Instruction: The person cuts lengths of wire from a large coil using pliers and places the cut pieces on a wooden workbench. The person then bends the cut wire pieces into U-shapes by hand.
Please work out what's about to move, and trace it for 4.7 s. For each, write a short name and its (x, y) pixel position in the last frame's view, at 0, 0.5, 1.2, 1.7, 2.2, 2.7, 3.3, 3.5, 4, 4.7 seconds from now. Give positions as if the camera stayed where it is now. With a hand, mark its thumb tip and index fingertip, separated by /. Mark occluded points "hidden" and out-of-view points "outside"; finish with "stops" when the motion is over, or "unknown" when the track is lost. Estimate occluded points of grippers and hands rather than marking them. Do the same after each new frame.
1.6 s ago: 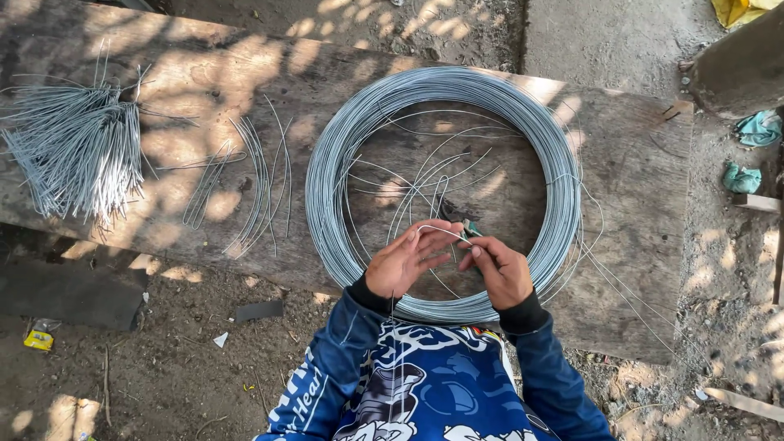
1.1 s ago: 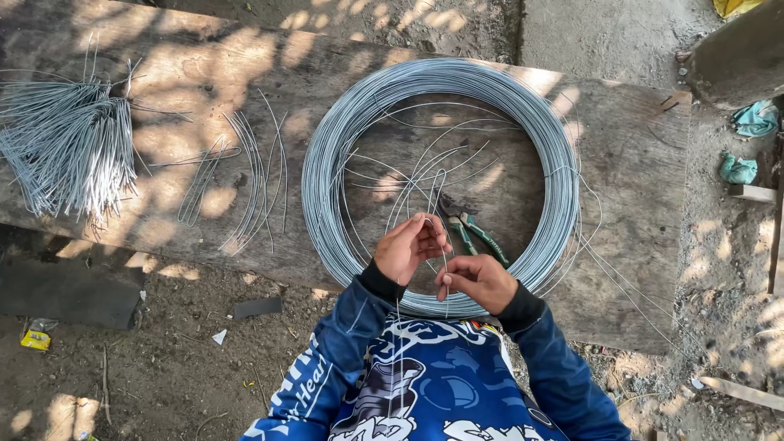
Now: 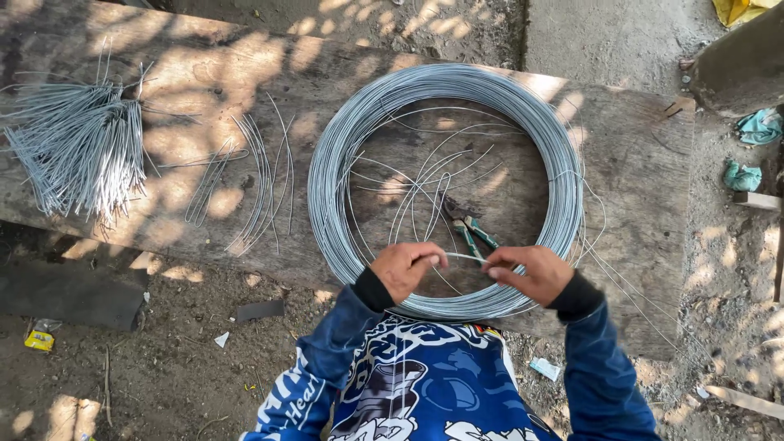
cut piece of silver wire: (461, 256) (454, 256) (458, 235) (450, 235) (447, 242) (427, 257) (427, 254) (432, 249) (426, 263) (419, 262)
left hand: (437, 261)/(450, 266) (449, 258)/(458, 267) (445, 259)/(458, 224) (433, 229)/(463, 227) (438, 233)/(459, 239) (411, 211)/(434, 242) (421, 197)/(431, 234) (417, 212)/(447, 229) (413, 215)/(438, 238) (401, 211)/(420, 232)
right hand: (489, 272)/(483, 268) (462, 255)/(459, 253) (463, 232)/(463, 234) (475, 252)/(468, 254) (473, 262)/(466, 259) (452, 272)/(437, 271) (424, 304)/(410, 320) (433, 297)/(416, 308) (418, 309)/(416, 336) (421, 306)/(433, 333)

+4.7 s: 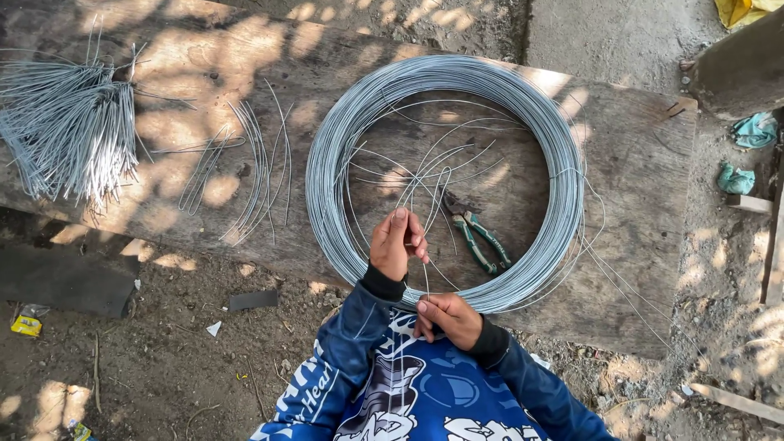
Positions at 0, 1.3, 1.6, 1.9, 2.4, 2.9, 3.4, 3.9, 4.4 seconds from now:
cut piece of silver wire: (418, 260) (414, 264) (411, 265) (414, 261) (400, 267) (402, 268) (403, 272) (406, 253) (477, 227)
left hand: (401, 207)/(419, 229) (398, 204)/(410, 233) (393, 204)/(410, 229) (389, 222)/(426, 247) (356, 209)/(387, 236) (364, 210)/(392, 239) (385, 207)/(403, 247) (371, 203)/(407, 220) (436, 226)/(428, 220)
right hand: (419, 303)/(430, 331) (422, 305)/(431, 333) (418, 307)/(426, 333) (422, 300)/(428, 328) (414, 311)/(427, 338) (415, 311)/(428, 338) (420, 314)/(433, 339) (428, 298)/(433, 323) (471, 271)/(460, 290)

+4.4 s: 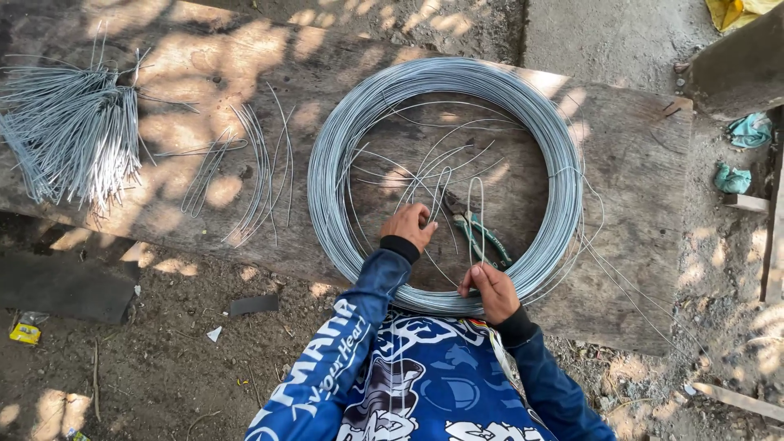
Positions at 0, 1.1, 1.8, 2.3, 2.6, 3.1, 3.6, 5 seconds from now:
cut piece of silver wire: (475, 223) (487, 199) (486, 178) stops
U-shaped silver wire: (437, 198) (424, 185) (432, 233) (425, 238) (435, 242) (429, 241) (429, 245) (419, 245)
left hand: (434, 225)/(427, 219) (422, 220)/(420, 218) (433, 227)/(444, 222) (428, 209)/(440, 229) (451, 213)/(453, 238) (437, 209)/(440, 234) (440, 215)/(438, 239) (424, 214)/(429, 228)
right hand: (470, 268)/(459, 287) (468, 243)/(458, 227) (428, 282)/(430, 288) (423, 284)/(426, 294) (418, 288)/(423, 300) (416, 289)/(425, 299) (414, 297)/(425, 297) (418, 292)/(421, 304)

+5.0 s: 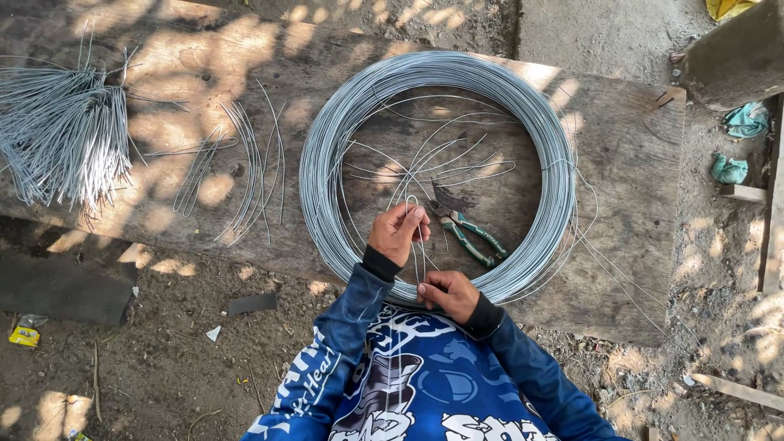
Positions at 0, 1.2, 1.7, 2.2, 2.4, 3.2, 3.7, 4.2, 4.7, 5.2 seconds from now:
U-shaped silver wire: (416, 240) (466, 182) stops
cut piece of silver wire: (394, 196) (386, 191) (391, 225) (448, 249) (449, 249) (448, 248) (447, 248) (448, 247) (450, 242) (454, 235)
left hand: (422, 208)/(427, 222) (382, 217)/(380, 213) (363, 262)/(367, 253) (415, 273)/(419, 267) (416, 273)/(422, 268) (416, 265)/(423, 264) (416, 267)/(423, 263) (418, 265)/(424, 261) (424, 262)/(430, 256) (443, 248)/(448, 240)
right hand: (417, 287)/(420, 300) (443, 253)/(433, 251) (441, 242)/(446, 223) (457, 242)/(459, 237) (458, 243)/(461, 238) (456, 244)/(457, 240) (454, 245)/(456, 239) (454, 243)/(454, 239) (460, 234)/(461, 233) (472, 224)/(466, 223)

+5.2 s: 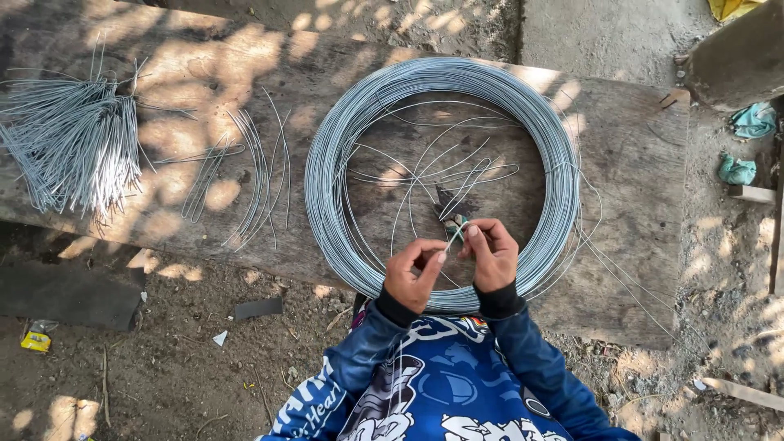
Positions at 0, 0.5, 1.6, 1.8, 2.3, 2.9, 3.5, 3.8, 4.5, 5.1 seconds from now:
cut piece of silver wire: (453, 239) (431, 229) (403, 249) (399, 235) (386, 226) (390, 221) (391, 234) (395, 229) (390, 227) (386, 228)
left hand: (443, 252)/(448, 244) (418, 231)/(445, 223) (374, 224)/(401, 229) (370, 206)/(389, 213) (372, 192)/(388, 200) (369, 188)/(383, 195) (366, 196)/(382, 204) (369, 188)/(383, 195) (366, 189)/(383, 200) (360, 181)/(377, 190)
right hand: (472, 228)/(466, 227) (459, 248)/(449, 241) (423, 264)/(408, 273) (419, 262)/(406, 265) (408, 254)/(397, 251) (408, 250)/(398, 248) (406, 258)/(406, 273) (411, 251)/(411, 263) (402, 253)/(406, 262) (398, 264)/(394, 260)

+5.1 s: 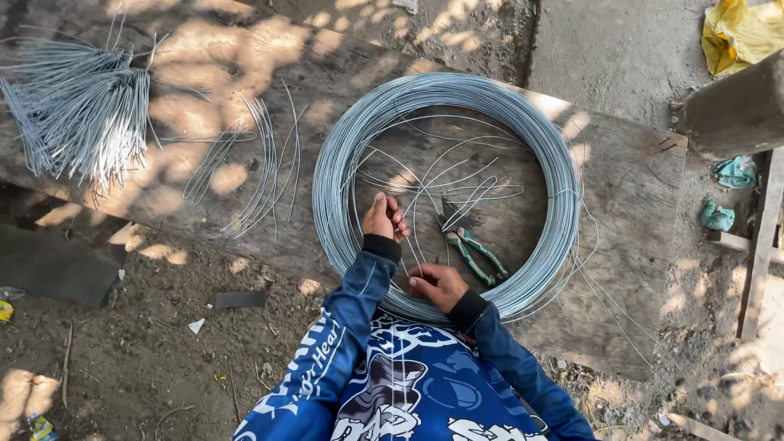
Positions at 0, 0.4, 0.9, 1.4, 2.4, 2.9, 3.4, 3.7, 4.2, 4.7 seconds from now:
cut piece of silver wire: (404, 245) (400, 248) (477, 210) (510, 193) stops
cut piece of silver wire: (415, 197) (415, 197) (415, 197) (383, 207) (424, 282) (426, 248) (438, 249) (437, 247) (437, 242) (451, 245)
left hand: (380, 195)/(396, 206) (378, 201)/(395, 214) (407, 215)/(399, 214) (383, 217)/(384, 213) (425, 277)/(423, 278) (413, 256)/(418, 240) (424, 255)/(430, 242) (391, 232)/(417, 213) (397, 242)/(410, 222) (452, 289)/(441, 233)
right hand: (409, 281)/(405, 277) (416, 278)/(407, 265) (451, 247)/(438, 243) (419, 276)/(414, 274) (432, 279)/(429, 273) (447, 242)/(447, 239) (450, 242)/(452, 237) (450, 237)/(455, 235) (451, 235)/(454, 232) (463, 229)/(465, 227)

